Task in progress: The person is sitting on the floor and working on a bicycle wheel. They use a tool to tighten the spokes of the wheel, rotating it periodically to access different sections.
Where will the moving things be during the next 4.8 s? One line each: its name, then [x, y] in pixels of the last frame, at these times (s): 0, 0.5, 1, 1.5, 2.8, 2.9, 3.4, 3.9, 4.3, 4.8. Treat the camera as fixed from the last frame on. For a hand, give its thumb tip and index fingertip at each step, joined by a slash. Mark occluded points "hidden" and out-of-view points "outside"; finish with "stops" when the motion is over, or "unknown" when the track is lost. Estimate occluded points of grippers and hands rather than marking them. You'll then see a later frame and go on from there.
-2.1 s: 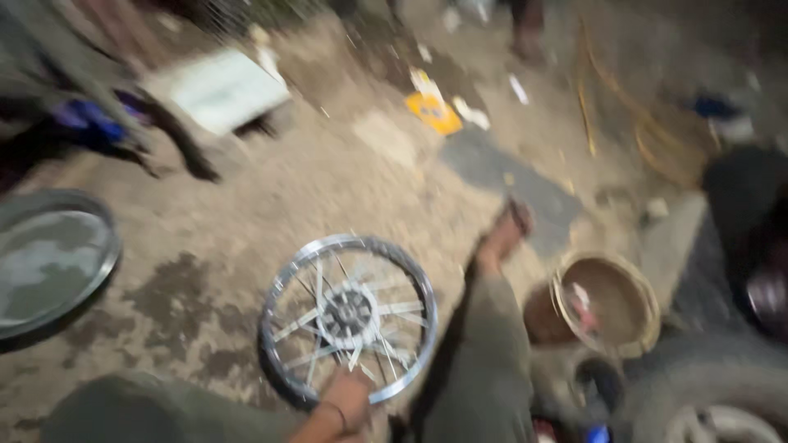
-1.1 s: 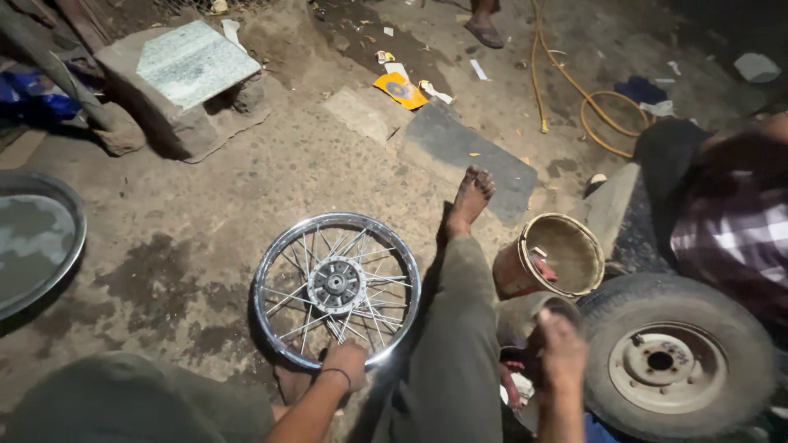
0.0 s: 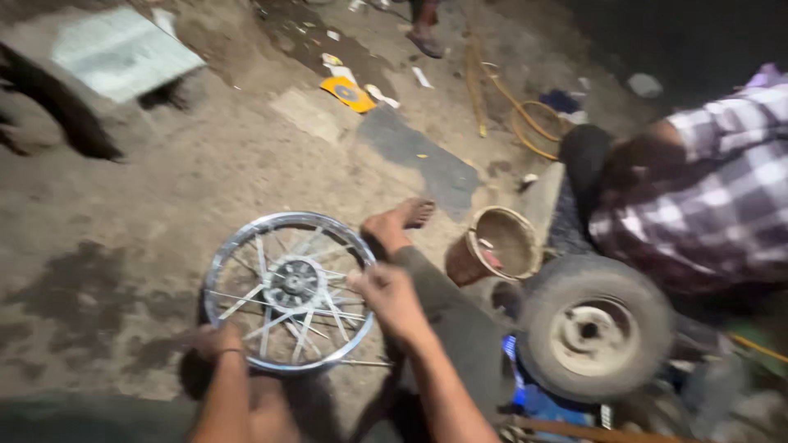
left hand: [226, 311]/[199, 319] [230, 317]/[219, 336] [195, 319]/[217, 323] [244, 332]/[257, 326] [303, 313]/[323, 304] [311, 312]/[325, 305] [318, 313]/[324, 305] [314, 313]/[329, 305] [313, 312]/[329, 305] [284, 324]/[301, 316]
right hand: [369, 299]/[380, 305] [338, 331]/[348, 351] [346, 313]/[342, 331] [363, 303]/[350, 325] [359, 316]/[348, 342] [360, 316]/[344, 331] [353, 319]/[345, 341] [352, 312]/[337, 333] [350, 311]/[339, 333] [344, 321]/[340, 342]

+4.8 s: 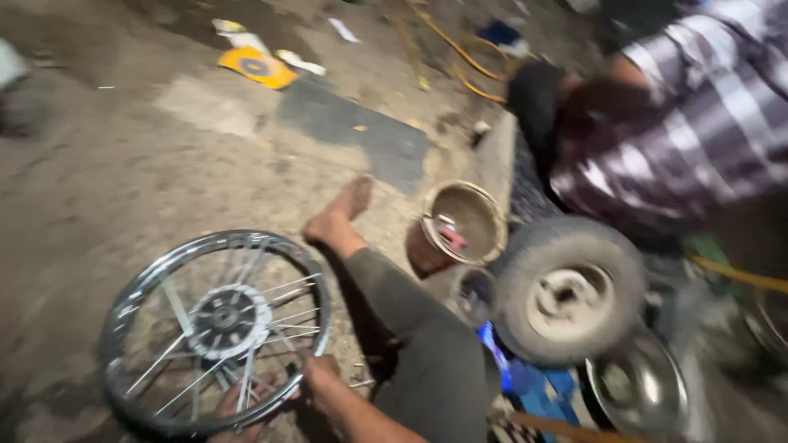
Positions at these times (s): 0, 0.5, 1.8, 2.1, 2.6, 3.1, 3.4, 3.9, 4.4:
chrome spoked wheel: [223, 327] [219, 324] [219, 339] [222, 342] [215, 341] [214, 338] [215, 340] [224, 347] [223, 349]
left hand: [226, 367]/[247, 350] [86, 420]/[124, 382] [275, 325]/[280, 320] [290, 333]/[293, 331] [278, 309]/[278, 280] [292, 318]/[308, 293] [307, 327]/[307, 313] [320, 320]/[310, 320] [319, 323]/[313, 328]
right hand: [298, 346]/[298, 371] [294, 339]/[288, 358] [307, 346]/[325, 342] [312, 356]/[328, 345] [315, 365]/[327, 359] [334, 353]/[333, 351] [324, 354]/[329, 353] [316, 361]/[329, 360] [335, 317]/[340, 318]

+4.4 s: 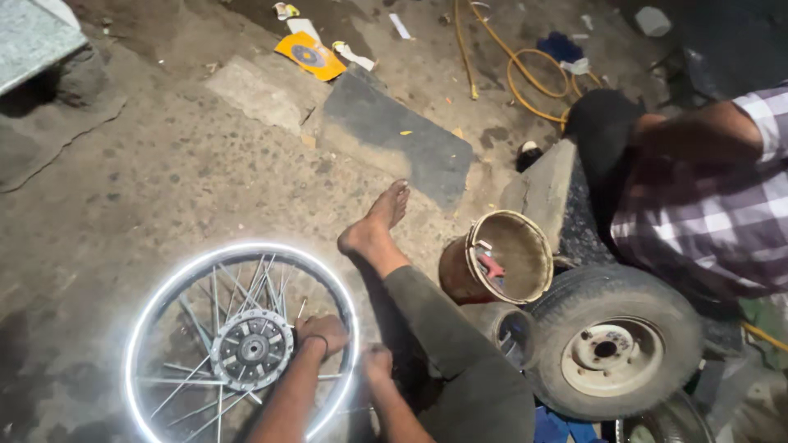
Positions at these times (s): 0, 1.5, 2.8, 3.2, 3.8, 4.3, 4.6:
right hand: [363, 333]/[366, 334] [358, 351]/[351, 347] [355, 347]/[346, 345] [357, 350]/[351, 352] [352, 330]/[346, 338] stops

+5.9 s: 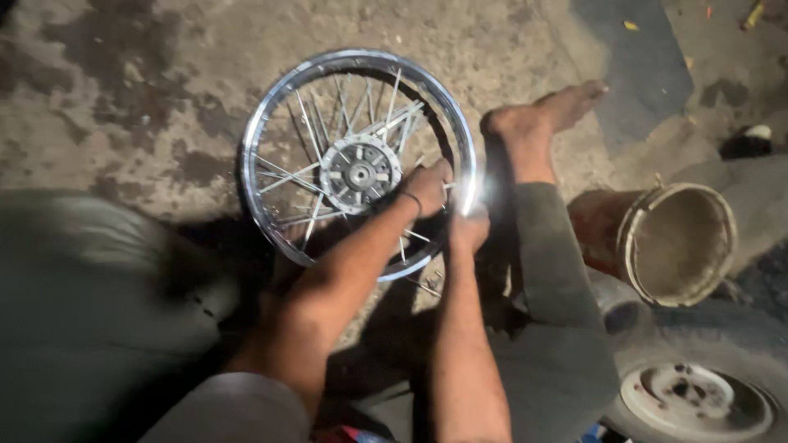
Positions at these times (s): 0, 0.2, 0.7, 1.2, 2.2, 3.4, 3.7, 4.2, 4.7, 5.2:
chrome spoked wheel: [359, 170] [360, 172] [353, 181] stops
left hand: [442, 187]/[444, 179] [453, 198]/[453, 187] [447, 215]/[444, 212] [439, 214]/[438, 215] [439, 210]/[437, 210] [438, 211]/[431, 208] [439, 212]/[431, 213] [438, 212]/[431, 209] [437, 212]/[432, 207] [418, 178]/[424, 166]
right hand: [454, 193]/[465, 205] [456, 196]/[471, 210] [434, 223]/[433, 221] [471, 224]/[471, 216] [451, 219]/[451, 214] [468, 195]/[458, 209] [467, 196]/[456, 209] [468, 194]/[454, 207] [466, 196]/[451, 211] [453, 193]/[456, 218]

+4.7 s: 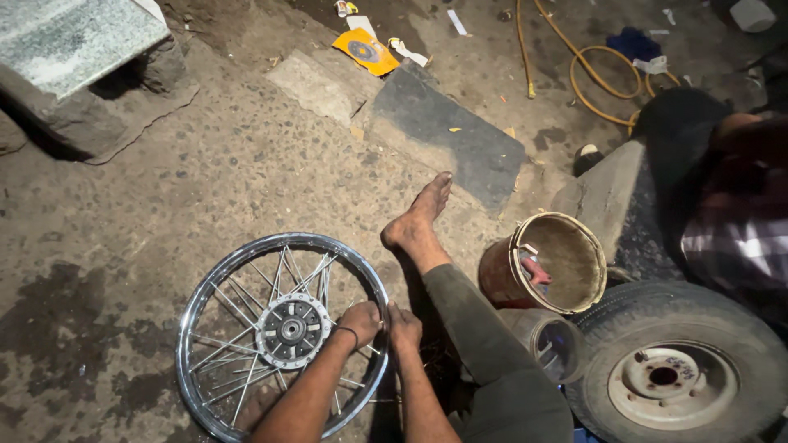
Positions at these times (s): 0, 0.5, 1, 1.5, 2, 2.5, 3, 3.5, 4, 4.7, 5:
chrome spoked wheel: [287, 333] [288, 336] [294, 323] [279, 303] [279, 302] [283, 301] [281, 304] [273, 305] [278, 296] stops
left hand: [378, 323]/[373, 321] [346, 303]/[346, 292] [196, 325]/[174, 326] [205, 268]/[176, 256] [334, 270]/[335, 264] [338, 265]/[337, 257] [362, 308]/[361, 305] [338, 316]/[333, 310] [356, 310]/[363, 299] [364, 325]/[367, 322] [367, 319]/[367, 314]
right hand: [390, 299]/[386, 316] [381, 301]/[396, 321] [389, 320]/[400, 323] [357, 357]/[356, 362] [370, 330]/[373, 343] [373, 324]/[383, 332] [386, 309]/[380, 327] [408, 349]/[415, 345] [418, 357]/[421, 355] [390, 320]/[387, 322] [373, 323]/[382, 327]

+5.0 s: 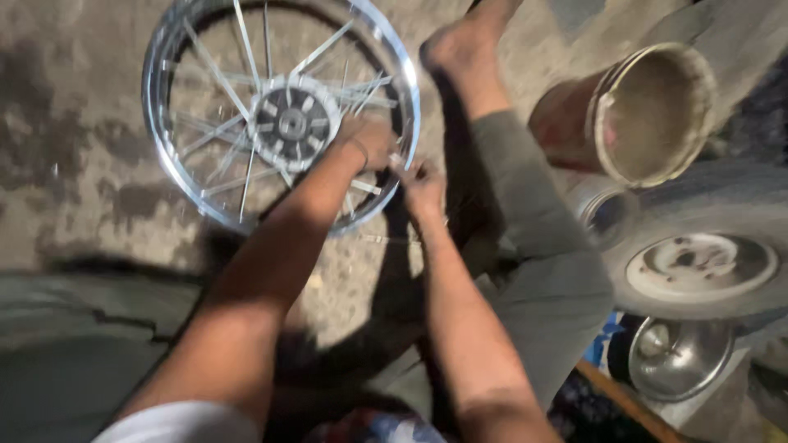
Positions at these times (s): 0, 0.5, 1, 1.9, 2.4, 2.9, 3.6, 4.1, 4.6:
left hand: [391, 158]/[391, 151] [397, 158]/[390, 155] [397, 160]/[392, 156] [395, 162]/[391, 154] [395, 163]/[392, 154] [394, 168]/[390, 155] [389, 144]/[389, 128] [388, 120]/[398, 123] [392, 124]/[396, 121]
right hand: [398, 163]/[407, 169] [406, 158]/[403, 164] [406, 160]/[400, 157] [405, 154]/[396, 163] [403, 159]/[394, 165] [403, 156]/[393, 162] [406, 169]/[394, 168] [443, 190]/[449, 197] [423, 137]/[421, 138]

